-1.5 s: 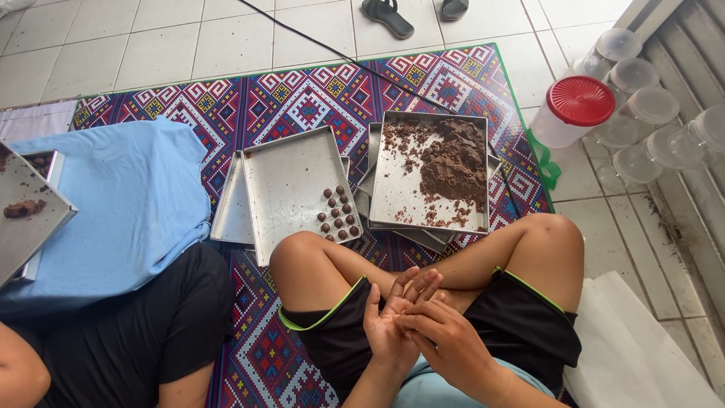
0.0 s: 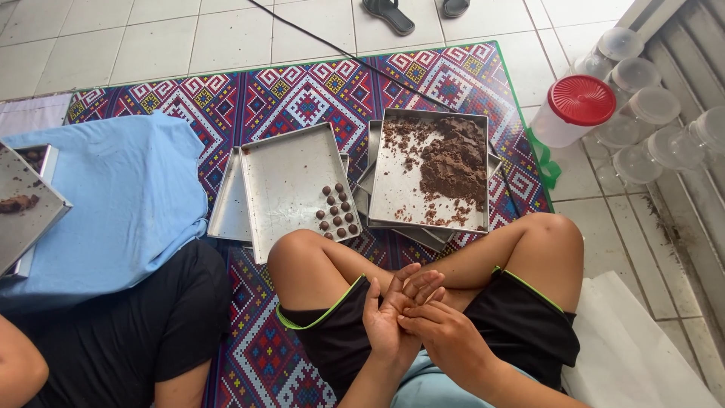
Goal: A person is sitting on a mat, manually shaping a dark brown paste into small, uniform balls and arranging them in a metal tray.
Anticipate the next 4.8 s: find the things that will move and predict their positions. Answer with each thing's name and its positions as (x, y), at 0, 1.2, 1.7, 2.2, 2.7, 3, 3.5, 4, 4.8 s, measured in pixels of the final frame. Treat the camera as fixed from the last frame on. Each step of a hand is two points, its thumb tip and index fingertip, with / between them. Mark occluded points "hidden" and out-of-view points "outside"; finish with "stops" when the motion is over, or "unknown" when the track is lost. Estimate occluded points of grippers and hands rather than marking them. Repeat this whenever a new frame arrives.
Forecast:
right hand: (414, 336)/(399, 324) (412, 336)/(398, 324) (411, 333)/(403, 320) (403, 326)/(396, 315) (410, 330)/(399, 310) (411, 335)/(394, 302) (409, 334)/(404, 323) stops

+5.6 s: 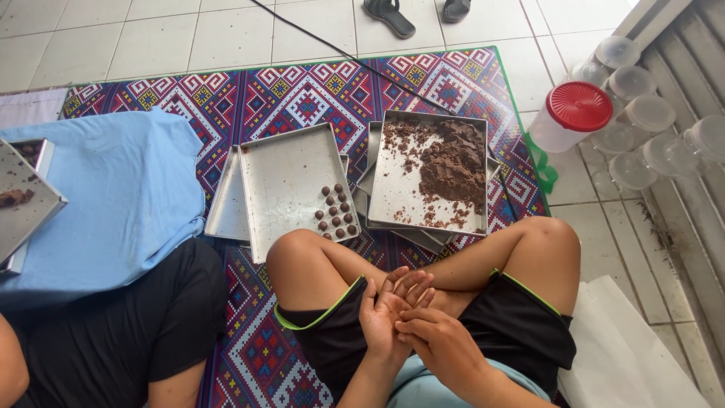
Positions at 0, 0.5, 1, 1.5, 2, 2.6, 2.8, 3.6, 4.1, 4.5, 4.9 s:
left hand: (371, 282)/(404, 270) (382, 282)/(410, 272) (379, 280)/(410, 271) (377, 279)/(407, 269) (377, 276)/(405, 265) (375, 276)/(406, 265) (376, 276)/(408, 266) (377, 272)/(409, 264) (365, 265)/(398, 244) (371, 274)/(411, 252) (393, 279)/(433, 265)
right hand: (405, 341)/(397, 329) (405, 325)/(393, 310) (405, 327)/(395, 316) (405, 328)/(396, 319) (405, 317)/(392, 302) (410, 328)/(398, 316) (409, 329)/(398, 316) (403, 323)/(396, 312) (388, 355)/(390, 300) (400, 326)/(401, 275) (395, 328)/(394, 277)

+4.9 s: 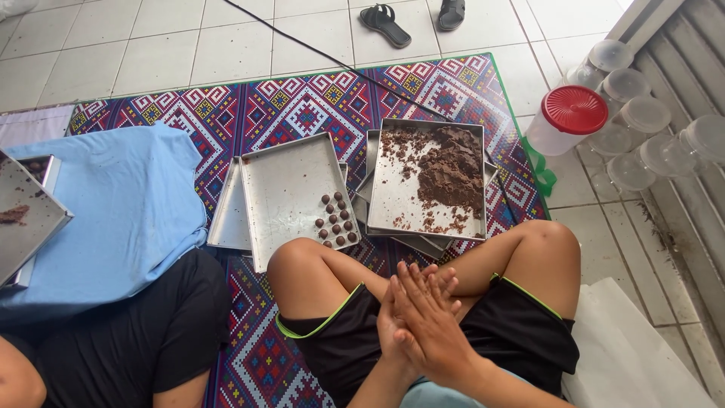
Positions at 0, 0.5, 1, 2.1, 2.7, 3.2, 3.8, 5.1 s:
left hand: (393, 282)/(432, 266) (393, 281)/(432, 265) (393, 285)/(433, 267) (401, 292)/(441, 270) (397, 287)/(435, 267) (393, 291)/(438, 272) (378, 278)/(417, 257) (371, 277)/(413, 254)
right hand: (394, 330)/(392, 279) (395, 332)/(392, 280) (393, 337)/(390, 283) (392, 336)/(393, 277) (397, 330)/(396, 276) (391, 356)/(385, 295) (388, 375)/(384, 310) (394, 353)/(397, 293)

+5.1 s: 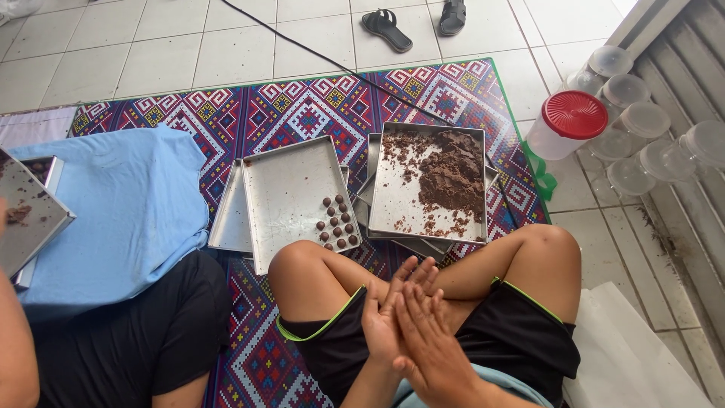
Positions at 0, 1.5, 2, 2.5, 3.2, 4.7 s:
left hand: (372, 283)/(415, 260) (402, 298)/(442, 279) (395, 294)/(433, 275) (386, 288)/(412, 279) (325, 213)/(328, 210) (319, 225)/(317, 223)
right hand: (395, 360)/(399, 299) (394, 346)/(394, 288) (391, 360)/(393, 299) (407, 322)/(410, 273) (446, 267)/(449, 243) (446, 261)/(447, 240)

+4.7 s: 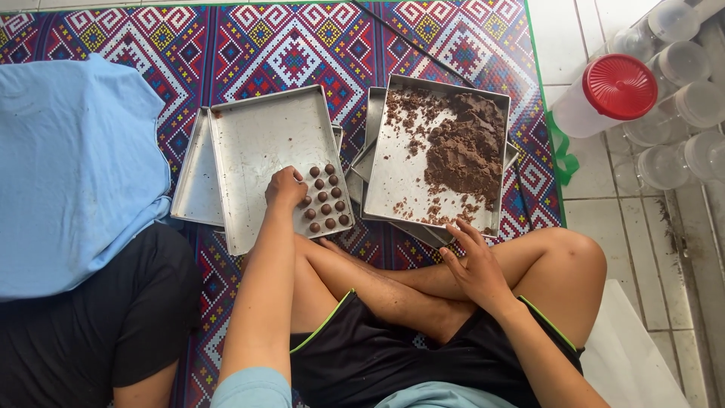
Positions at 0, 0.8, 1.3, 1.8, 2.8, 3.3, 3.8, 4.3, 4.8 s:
small lump of dark brown paste: hidden hidden hidden hidden hidden hidden (422, 143) (412, 153) (436, 183)
left hand: (301, 187)/(299, 184) (310, 168)/(305, 165) (313, 168)/(308, 166) (313, 168)/(308, 165) stops
right hand: (442, 250)/(445, 225) (477, 195)/(489, 167) (482, 193)/(492, 168) (480, 191)/(491, 175) (467, 164)/(466, 158) (437, 144)/(437, 141) (421, 148)/(417, 142) (416, 156)/(410, 151) (437, 186)/(432, 180)

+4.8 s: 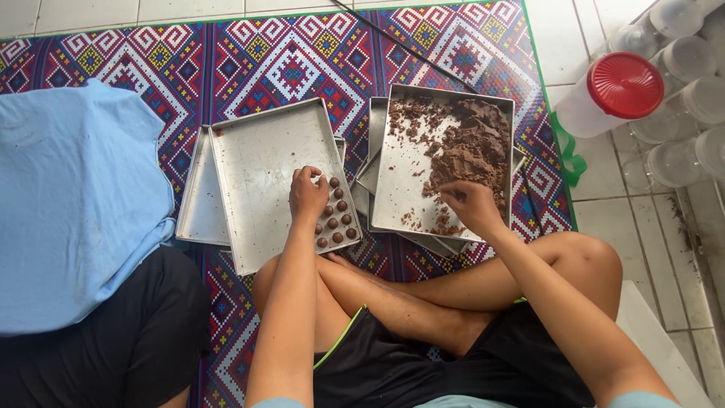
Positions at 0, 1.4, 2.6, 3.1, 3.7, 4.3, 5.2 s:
small lump of dark brown paste: (443, 193) (441, 273) (431, 293) (425, 291) (424, 293) (422, 295) hidden
left hand: (323, 179)/(320, 177) (398, 228)/(455, 221) (378, 262)/(437, 226) (375, 245)/(437, 223) (374, 247)/(442, 233) (365, 269)/(417, 224) (377, 253)/(419, 221)
right hand: (444, 196)/(439, 190) (445, 287)/(432, 261) (434, 303)/(425, 286) (440, 303)/(427, 287) (438, 311)/(414, 298) (416, 312)/(419, 290) (413, 392)/(409, 323)

